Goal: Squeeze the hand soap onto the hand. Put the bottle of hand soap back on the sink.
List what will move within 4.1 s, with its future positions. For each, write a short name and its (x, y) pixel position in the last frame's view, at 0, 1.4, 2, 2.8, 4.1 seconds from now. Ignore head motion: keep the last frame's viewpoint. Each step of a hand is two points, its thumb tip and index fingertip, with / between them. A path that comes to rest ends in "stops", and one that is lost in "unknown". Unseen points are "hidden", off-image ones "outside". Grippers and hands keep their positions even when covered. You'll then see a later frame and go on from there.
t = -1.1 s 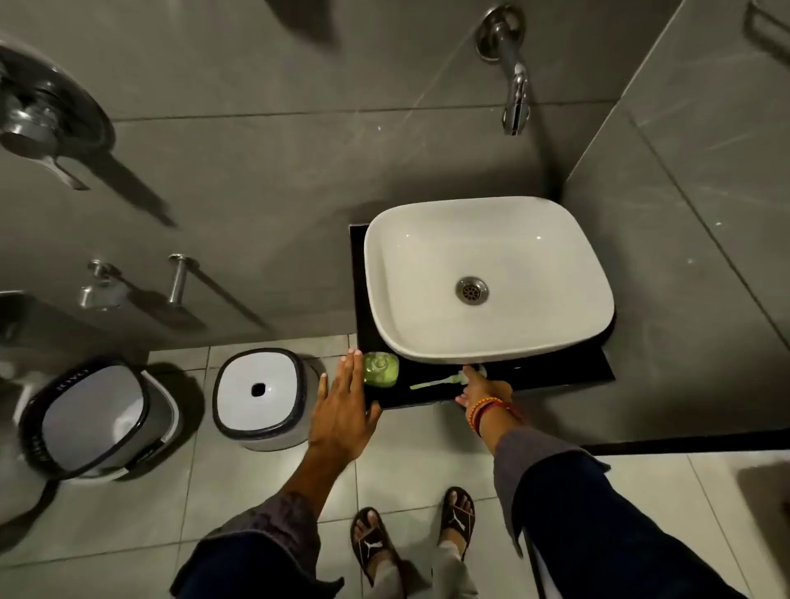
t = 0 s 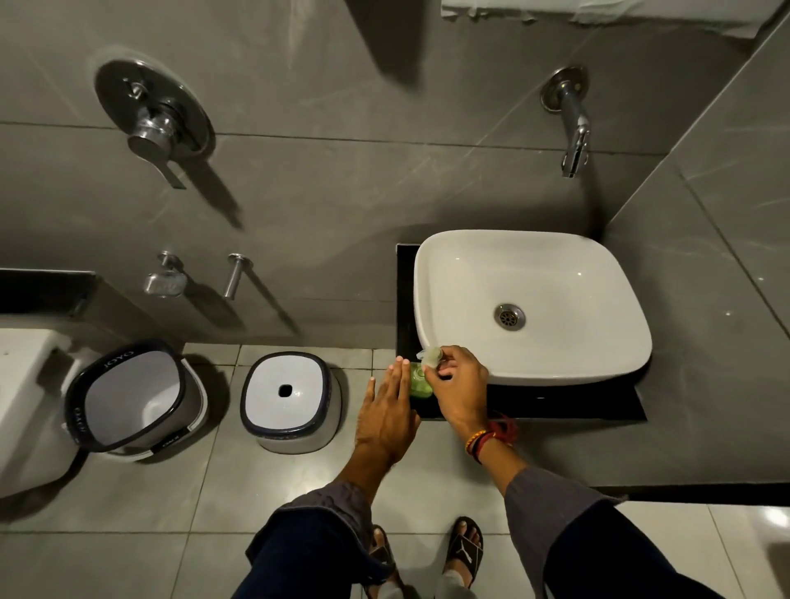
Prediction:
right hand: (424, 366)/(436, 353) (412, 365)/(429, 368) (412, 365)/(428, 374) (413, 368)/(429, 376) (421, 404)/(421, 366)

